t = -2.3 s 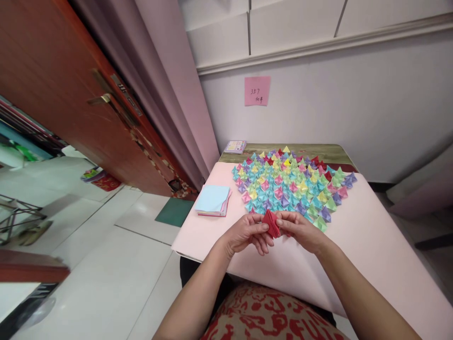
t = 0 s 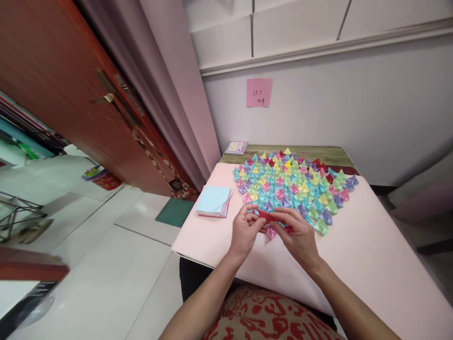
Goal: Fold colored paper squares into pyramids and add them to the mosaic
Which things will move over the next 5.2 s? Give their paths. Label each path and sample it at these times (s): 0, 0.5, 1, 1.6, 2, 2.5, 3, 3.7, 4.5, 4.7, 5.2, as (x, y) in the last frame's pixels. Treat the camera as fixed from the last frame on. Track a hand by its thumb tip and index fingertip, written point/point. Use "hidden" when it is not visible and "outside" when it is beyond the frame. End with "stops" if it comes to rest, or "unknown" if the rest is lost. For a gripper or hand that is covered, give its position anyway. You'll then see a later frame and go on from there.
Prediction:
red origami pyramid: (268, 216) (270, 219) (274, 223) (275, 220) (272, 222) (274, 222) (271, 220) (270, 227) (268, 227) (268, 225) (261, 240)
left hand: (268, 218)/(259, 208) (269, 224)/(268, 214) (269, 228)/(271, 217) (279, 228)/(277, 219) (275, 222)/(268, 216) (272, 218)/(271, 219) (273, 224)/(276, 220) (280, 236)/(280, 221) (271, 215)/(270, 217) (268, 213)/(270, 219) (264, 224)/(267, 233)
right hand: (274, 221)/(269, 215) (273, 223)/(275, 223) (273, 228)/(274, 228) (279, 222)/(277, 225) (277, 222)/(275, 222) (281, 220)/(276, 222) (277, 224)/(272, 218) (275, 227)/(274, 230) (273, 221)/(272, 219) (276, 220)/(274, 220) (272, 245)/(265, 244)

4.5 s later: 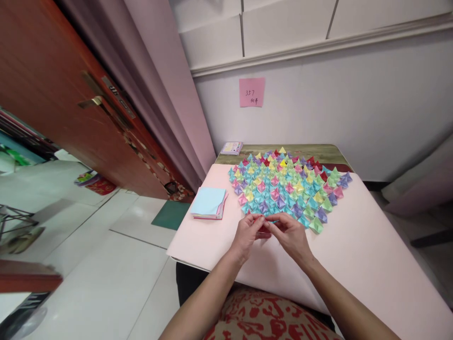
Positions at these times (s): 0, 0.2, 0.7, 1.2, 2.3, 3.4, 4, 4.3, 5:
red origami pyramid: (263, 229) (263, 225) (257, 240) (259, 242) (313, 238) stops
light blue paper square: (207, 201) (207, 201) (207, 201) (207, 201) (207, 201) (207, 201) (202, 200) (266, 232) (278, 247)
left hand: (264, 216)/(264, 219) (261, 214)/(264, 220) (258, 225)/(262, 234) (260, 229)/(262, 237) (233, 226)/(231, 220) (221, 210)/(214, 204) (203, 201)/(208, 203) (264, 263)/(272, 258) (268, 258)/(257, 229)
right hand: (267, 223)/(266, 220) (271, 221)/(269, 221) (267, 247)/(259, 246) (263, 250)/(261, 244) (320, 247)/(318, 246) (296, 270)/(302, 276) (301, 277)/(304, 274) (310, 259)/(276, 247) unknown

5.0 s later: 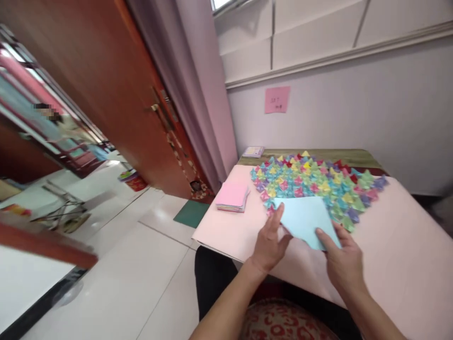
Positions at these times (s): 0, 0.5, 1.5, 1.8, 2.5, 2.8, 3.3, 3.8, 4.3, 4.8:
light blue paper square: (307, 221) (301, 220) (291, 216) (284, 218) (285, 214) (299, 222) (297, 229) (297, 226) (292, 218) (283, 219)
left hand: (295, 235)/(285, 206) (290, 232)/(287, 225) (293, 221)/(289, 218) (293, 223)/(287, 244) (291, 222)/(284, 215) (296, 225)/(293, 223) (287, 222)/(286, 219) (297, 229)/(297, 228) (271, 213)/(284, 210) (286, 222)/(283, 218)

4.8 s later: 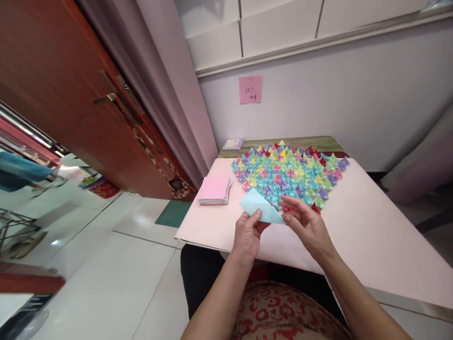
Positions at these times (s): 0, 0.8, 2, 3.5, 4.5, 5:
light blue paper square: (260, 207) (263, 211) (275, 218) (279, 228) (273, 221) (274, 219)
left hand: (264, 209)/(261, 206) (268, 212)/(265, 210) (279, 226)/(277, 217) (273, 214)/(270, 220) (264, 210)/(266, 211) (264, 209)/(266, 215)
right hand: (281, 218)/(281, 199) (279, 217)/(278, 208) (283, 211)/(280, 205) (283, 217)/(281, 204) (277, 222)/(278, 216) (277, 218)/(276, 214)

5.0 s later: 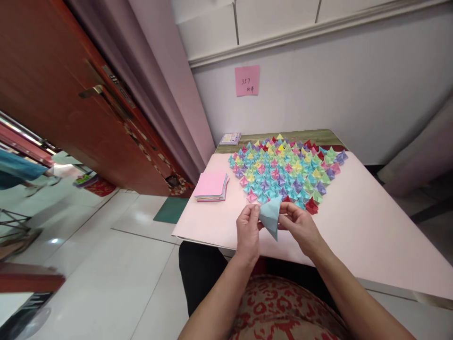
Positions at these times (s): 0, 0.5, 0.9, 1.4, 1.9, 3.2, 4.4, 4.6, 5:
light blue paper square: (270, 215) (271, 214) (268, 216) (270, 216) (274, 220) (268, 213) (276, 209) (271, 205) (269, 206)
left hand: (261, 206)/(262, 211) (262, 210)/(261, 210) (257, 208)/(259, 209) (261, 210)/(259, 211) (269, 215)/(264, 213) (261, 211)/(260, 206) (269, 215)/(268, 208) stops
right hand: (273, 215)/(273, 210) (274, 218)/(272, 211) (271, 217)/(269, 205) (273, 217)/(270, 205) (276, 217)/(272, 208) (265, 227)/(265, 219) (270, 222)/(270, 217) (271, 218)/(270, 213) (276, 210)/(283, 194)

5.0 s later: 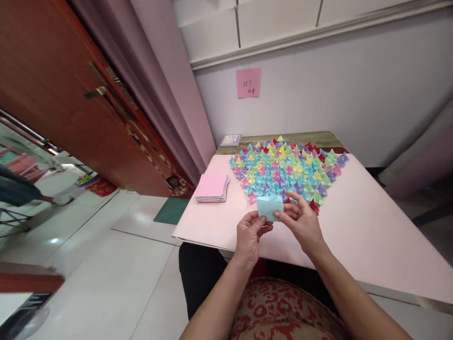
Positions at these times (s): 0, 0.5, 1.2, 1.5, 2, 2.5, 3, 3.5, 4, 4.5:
light blue paper square: (270, 208) (271, 219) (275, 217) (275, 218) (267, 211) (262, 212) (266, 212) (270, 213) (271, 220) (272, 219)
left hand: (267, 217)/(264, 214) (274, 222)/(273, 220) (275, 220)/(274, 219) (278, 222)/(276, 222) (266, 215)/(268, 211) (266, 216)/(263, 213) (265, 214)/(266, 215) (269, 221)/(269, 211) (269, 221)/(272, 221) (272, 221)/(274, 217)
right hand: (277, 211)/(283, 196) (273, 218)/(273, 204) (275, 217)/(276, 201) (276, 217)/(276, 201) (274, 221)/(270, 221) (273, 222)/(271, 217) (276, 215)/(277, 212) (274, 218)/(273, 208) (273, 221)/(271, 218) (275, 219)/(275, 219)

